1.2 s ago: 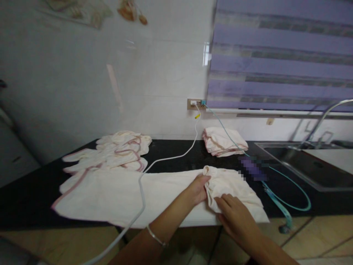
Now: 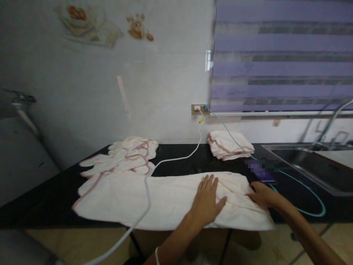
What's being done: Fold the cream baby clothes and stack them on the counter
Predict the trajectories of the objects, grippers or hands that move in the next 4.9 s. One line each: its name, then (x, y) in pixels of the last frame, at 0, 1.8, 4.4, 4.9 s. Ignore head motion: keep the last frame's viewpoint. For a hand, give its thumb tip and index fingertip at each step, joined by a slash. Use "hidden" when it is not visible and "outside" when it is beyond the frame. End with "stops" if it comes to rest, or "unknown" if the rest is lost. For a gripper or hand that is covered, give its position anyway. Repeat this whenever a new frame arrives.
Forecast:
cream baby garment with pink trim: (174, 200) (186, 199) (192, 204) (192, 204)
left hand: (225, 200)/(217, 181) (213, 171)/(219, 180) unknown
right hand: (247, 195)/(249, 192) (218, 163)/(217, 163) unknown

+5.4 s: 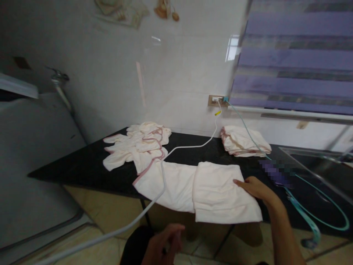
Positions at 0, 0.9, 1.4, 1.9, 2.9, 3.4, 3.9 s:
cream baby garment with pink trim: (201, 191) (201, 190) (205, 186) (211, 186) (223, 181) (217, 185) (212, 188)
left hand: (175, 227)/(181, 224) (229, 181)/(219, 167) unknown
right hand: (235, 184)/(243, 192) (245, 183)/(237, 179) (246, 181)/(244, 174) (261, 176)/(249, 172) (259, 176)/(250, 174) stops

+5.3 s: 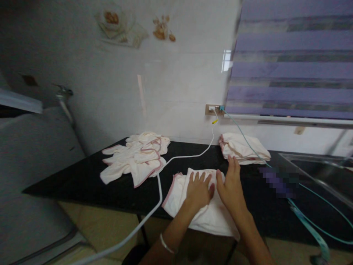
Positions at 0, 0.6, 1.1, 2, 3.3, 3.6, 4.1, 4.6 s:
cream baby garment with pink trim: (207, 205) (202, 202) (197, 201) (207, 202) (211, 201) (210, 200) (210, 200) (212, 208)
left hand: (214, 188)/(212, 175) (192, 178)/(186, 168) (170, 185)/(164, 178) (177, 194)/(182, 184) (212, 228)/(210, 202) (217, 262)/(227, 251) (156, 222)/(183, 203) (164, 216)/(184, 198)
right hand: (217, 173)/(226, 158) (210, 186)/(212, 177) (209, 186)/(209, 176) (194, 187)/(193, 176) (192, 188)/(187, 184) (191, 190)/(189, 186) (179, 247)/(180, 200) (194, 220)/(185, 211)

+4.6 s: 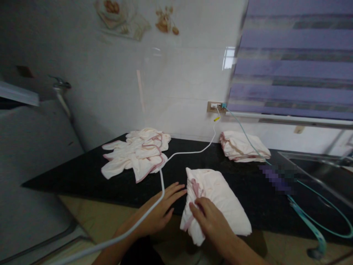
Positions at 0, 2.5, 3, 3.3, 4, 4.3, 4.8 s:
cream baby garment with pink trim: (215, 202) (214, 162) (215, 162) (216, 161) (215, 159) (217, 159) (221, 150)
left hand: (168, 210)/(187, 192) (207, 152)/(209, 154) (207, 152)/(209, 153) (207, 151)/(207, 153) (203, 147)/(203, 150) (205, 149)/(205, 150) (208, 143)/(209, 144)
right hand: (197, 214)/(189, 205) (216, 154)/(217, 151) (220, 155)/(218, 152) (223, 154)/(221, 153) (220, 158)/(219, 153) (223, 156)/(221, 152) unknown

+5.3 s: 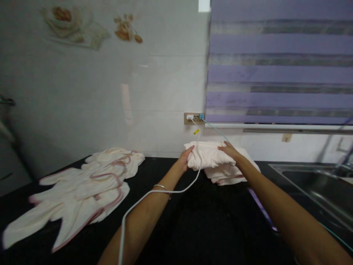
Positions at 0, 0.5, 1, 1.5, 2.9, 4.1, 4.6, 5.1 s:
cream baby garment with pink trim: (210, 155) (230, 157) (232, 158) (229, 159) (223, 159) stops
cream baby garment with pink trim: (88, 191) (88, 191) (88, 191) (88, 191) (88, 191) (96, 188) (96, 188) (106, 189)
left hand: (197, 146)/(200, 147) (214, 148)/(212, 146) (229, 155)/(231, 151) (217, 164)/(219, 157) (180, 196)/(183, 194) (139, 170)/(130, 163) (140, 171)/(140, 171) (173, 180)/(172, 180)

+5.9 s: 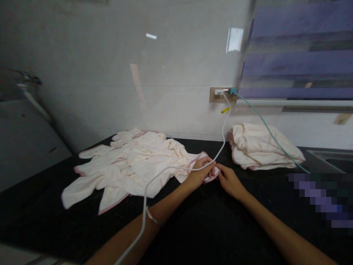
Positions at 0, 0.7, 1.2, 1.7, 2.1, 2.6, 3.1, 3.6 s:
cream baby garment with pink trim: (154, 166) (172, 170) (177, 172) (179, 172) (186, 174) (188, 175) (192, 193) (196, 207)
left hand: (217, 163)/(214, 168) (213, 174)/(208, 167) (231, 199)/(227, 187) (228, 186)/(229, 183) (210, 169)/(208, 168) (217, 183)/(214, 166) (229, 198)/(219, 194) (215, 175)/(211, 176)
right hand: (217, 171)/(215, 176) (238, 159)/(230, 156) (221, 164)/(219, 158) (224, 163)/(222, 168) (255, 158)/(251, 160) (222, 169)/(220, 171) (223, 172)/(222, 163) (221, 172)/(223, 162)

